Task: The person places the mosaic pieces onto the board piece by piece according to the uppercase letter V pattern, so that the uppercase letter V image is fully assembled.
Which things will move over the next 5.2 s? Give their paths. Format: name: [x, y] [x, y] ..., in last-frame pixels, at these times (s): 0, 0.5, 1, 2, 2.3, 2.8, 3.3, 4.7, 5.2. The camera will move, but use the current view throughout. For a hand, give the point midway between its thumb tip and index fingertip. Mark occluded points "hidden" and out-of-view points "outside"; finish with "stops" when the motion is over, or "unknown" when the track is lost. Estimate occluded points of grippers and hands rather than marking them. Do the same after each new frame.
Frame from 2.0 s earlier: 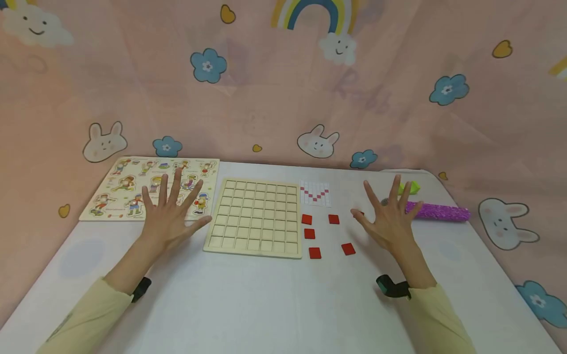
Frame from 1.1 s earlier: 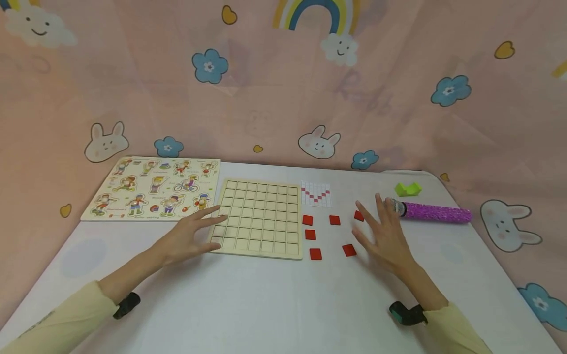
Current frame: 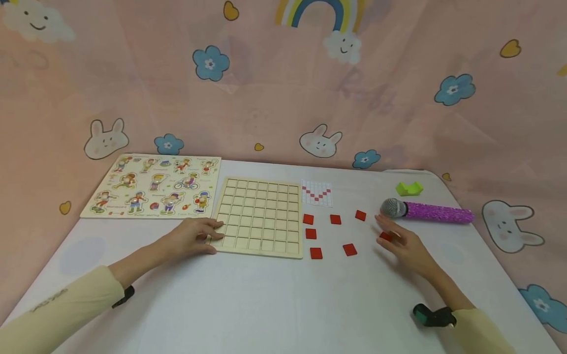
red square mosaic tile: [385, 236] [385, 238] [378, 239] [379, 238] [379, 236] [367, 238] [365, 237] [355, 228] [344, 224]
right hand: [382, 227] [386, 232] [384, 235] [391, 234] [390, 231] [377, 232] [376, 234] [367, 226] [357, 222]

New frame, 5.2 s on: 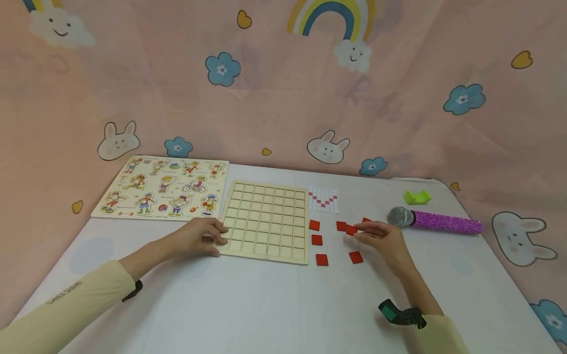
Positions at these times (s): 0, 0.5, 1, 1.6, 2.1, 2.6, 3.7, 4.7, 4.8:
red square mosaic tile: [351, 230] [332, 233] [310, 234] [297, 237] [282, 238] [272, 237] [267, 237] stops
right hand: [364, 228] [344, 230] [322, 233] [308, 235] [292, 236] [281, 236] [278, 236] [291, 234] [298, 233]

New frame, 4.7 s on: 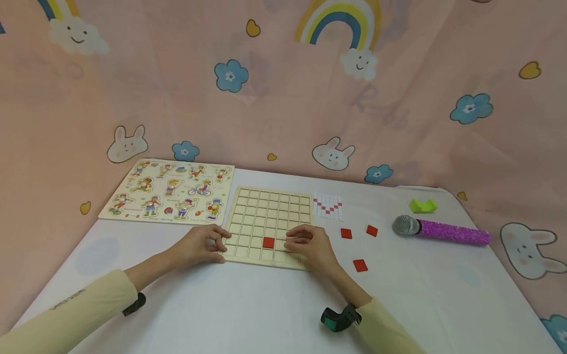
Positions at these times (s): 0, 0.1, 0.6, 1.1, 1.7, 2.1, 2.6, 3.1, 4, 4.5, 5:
red square mosaic tile: [372, 231] [372, 231] [372, 231] [372, 231] [368, 238] [369, 238] [368, 240] [354, 237] [322, 232] [305, 230] [293, 228]
right hand: [295, 240] [302, 239] [352, 232] [378, 228] [375, 234] [378, 237] [379, 239] [365, 235] [333, 229] [316, 228] [304, 226]

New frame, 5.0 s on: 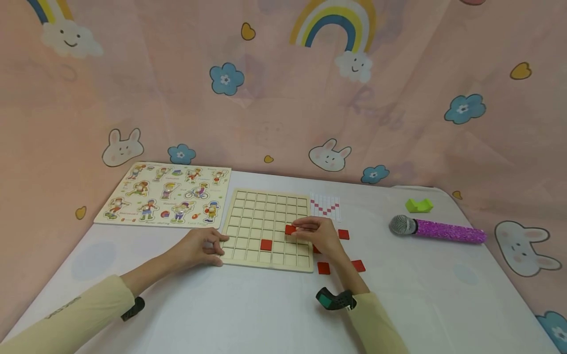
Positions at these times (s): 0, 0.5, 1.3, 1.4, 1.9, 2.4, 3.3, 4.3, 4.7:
red square mosaic tile: [291, 230] [276, 229] [262, 232] [261, 232] [258, 232] stops
right hand: [301, 228] [287, 227] [272, 230] [270, 230] [268, 229] [270, 229] [331, 230] [357, 235] [356, 233]

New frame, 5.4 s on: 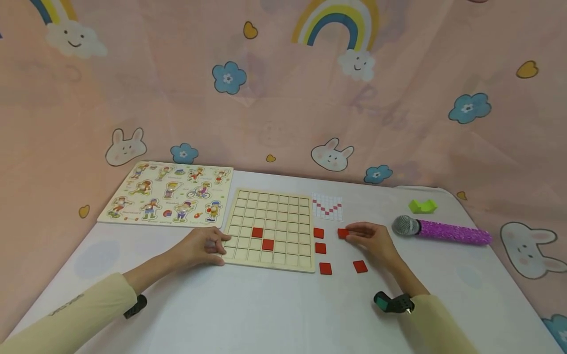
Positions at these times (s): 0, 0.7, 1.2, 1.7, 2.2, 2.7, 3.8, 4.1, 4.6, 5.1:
red square mosaic tile: [343, 233] [324, 229] [306, 225] [288, 221] [274, 220] [263, 219] [248, 221] stops
right hand: [355, 231] [336, 225] [316, 222] [298, 219] [285, 218] [274, 217] [260, 219] [261, 218] [272, 215] [298, 224]

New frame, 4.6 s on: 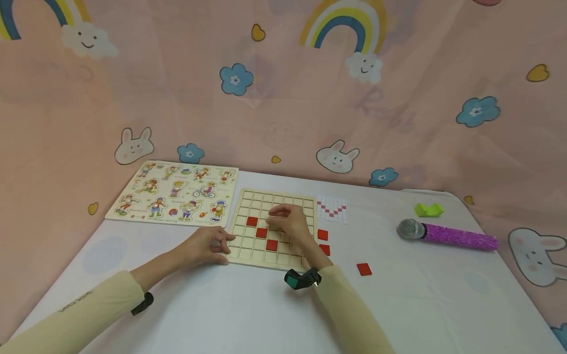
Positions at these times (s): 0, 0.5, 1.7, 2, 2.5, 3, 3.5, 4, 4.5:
red square mosaic tile: [364, 269] [364, 269] [364, 269] [364, 269] [364, 265] [360, 253] [343, 240] [323, 231] [301, 221]
right hand: [277, 216] [302, 226] [375, 263] [375, 265] [376, 263] [372, 251] [356, 238] [334, 230] [313, 220]

